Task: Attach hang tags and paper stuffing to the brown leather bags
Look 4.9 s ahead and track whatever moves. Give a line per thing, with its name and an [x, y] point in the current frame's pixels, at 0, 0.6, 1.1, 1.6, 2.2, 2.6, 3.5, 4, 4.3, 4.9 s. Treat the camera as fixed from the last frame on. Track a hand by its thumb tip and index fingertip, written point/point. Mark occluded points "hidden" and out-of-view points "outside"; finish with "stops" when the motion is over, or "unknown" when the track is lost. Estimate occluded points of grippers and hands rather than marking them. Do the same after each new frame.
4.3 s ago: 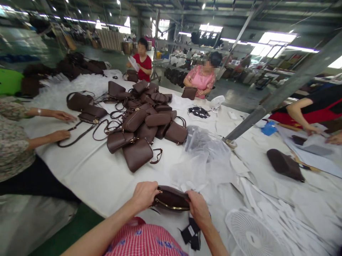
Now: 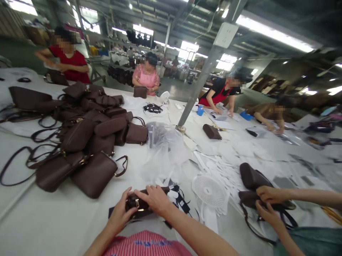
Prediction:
brown leather bag with gold zipper: [142, 203] [143, 205] [142, 208] [143, 208] [142, 204] hidden hidden [204, 158] stops
brown leather bag with long strap: [95, 174] [95, 174] [95, 174] [95, 174] [95, 174] [95, 174] [91, 186] [90, 199] [114, 206] [120, 201]
left hand: [133, 209]/[133, 192] [131, 215]/[133, 212] [129, 205]/[130, 208] [131, 206]/[131, 213] [127, 206]/[129, 207] [93, 214]/[89, 225] [81, 195]/[76, 197] [78, 202]/[91, 201] [102, 196]/[113, 198] [107, 217]/[102, 196]
right hand: [145, 205]/[134, 189] [149, 211]/[144, 192] [147, 208]/[147, 197] [147, 209]/[147, 197] [148, 203]/[151, 196] unknown

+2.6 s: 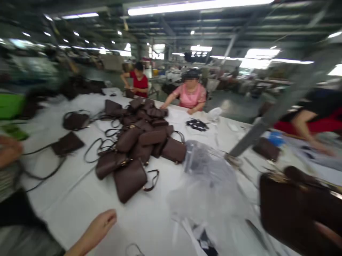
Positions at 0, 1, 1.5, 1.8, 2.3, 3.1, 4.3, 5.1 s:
brown leather bag with long strap: [130, 180] [124, 187] [119, 202] [134, 225] [140, 224] [131, 235] hidden [112, 245]
black hang tag with white label: hidden hidden hidden hidden outside outside [116, 236] hidden
left hand: [117, 220]/[112, 229] [115, 192]/[113, 190] [112, 199]/[121, 202] [128, 207]/[136, 212] [125, 235]/[127, 207] outside/[171, 236] unknown

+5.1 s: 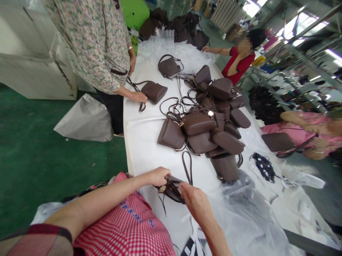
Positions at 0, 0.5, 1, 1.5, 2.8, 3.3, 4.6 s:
brown leather bag with long strap: [175, 189] [186, 191] [185, 191] [176, 190] [175, 188] [175, 190] [174, 183]
black hang tag with white label: hidden hidden [244, 220] [178, 181] hidden hidden [169, 183]
left hand: [164, 183]/[171, 182] [169, 183]/[174, 176] [171, 185]/[178, 174] [172, 169]/[173, 168] [168, 171]/[175, 167] [167, 168]/[168, 161] [166, 162]/[169, 160]
right hand: [182, 187]/[181, 193] [163, 217]/[165, 226] [269, 204]/[260, 205] [177, 171]/[176, 175] [173, 172]/[170, 168] [167, 181]/[167, 173] [176, 170]/[170, 162]

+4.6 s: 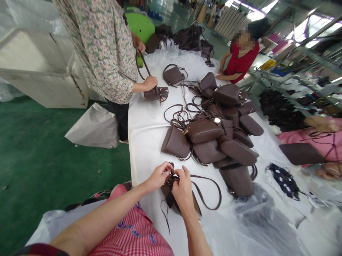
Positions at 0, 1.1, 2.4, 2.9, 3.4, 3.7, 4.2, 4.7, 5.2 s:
right hand: [180, 182]/[174, 173] [175, 173]/[170, 175] stops

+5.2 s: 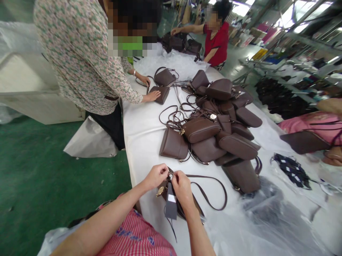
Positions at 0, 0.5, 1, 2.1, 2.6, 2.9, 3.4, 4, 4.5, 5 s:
brown leather bag with long strap: [181, 201] [178, 203] [176, 202] [174, 203] [174, 205] [181, 212] [181, 210] [202, 240] [206, 238] [211, 247]
black hang tag with white label: [171, 202] [167, 186] [178, 176] hidden hidden [150, 174] [157, 196] [170, 215] [179, 208] [185, 221]
left hand: [167, 173]/[168, 176] [171, 173]/[171, 178] [168, 173]/[172, 175] [169, 178]/[167, 182] [166, 179]/[164, 182] [147, 165]/[148, 166] [174, 187]/[171, 185] [200, 200]/[203, 199] [198, 162]/[197, 167] [239, 241]/[230, 224]
right hand: [175, 176]/[172, 178] [177, 179]/[174, 176] [175, 178]/[171, 172] [171, 181]/[168, 181] [168, 183]/[167, 183] [177, 219]/[180, 189] [180, 217]/[184, 199] [233, 207]/[227, 206] [260, 255]/[248, 247] [229, 214]/[229, 210]

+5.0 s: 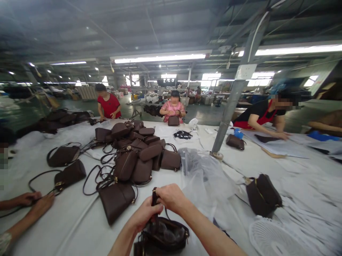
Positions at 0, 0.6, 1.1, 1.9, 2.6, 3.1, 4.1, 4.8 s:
brown leather bag with long strap: [165, 235] [160, 233] [159, 234] [161, 234] [167, 230] [166, 231] [168, 224] [160, 233]
black hang tag with white label: [138, 249] [135, 249] [134, 253] outside [151, 253] [150, 255] [155, 246] outside
white paper strip: hidden hidden hidden hidden hidden [210, 227] [196, 227] [189, 225]
left hand: [166, 208]/[162, 205] [145, 192]/[148, 196] [146, 205]/[147, 200] [158, 200]/[159, 202] [170, 231]/[170, 226] [162, 209]/[156, 212] [161, 209]/[156, 213] [156, 210]/[154, 213]
right hand: [158, 201]/[158, 198] [168, 196]/[168, 199] [179, 188]/[176, 190] [173, 202]/[174, 205] [176, 216]/[175, 216] [230, 246]/[226, 249] [197, 220]/[196, 222] [197, 227]/[195, 228]

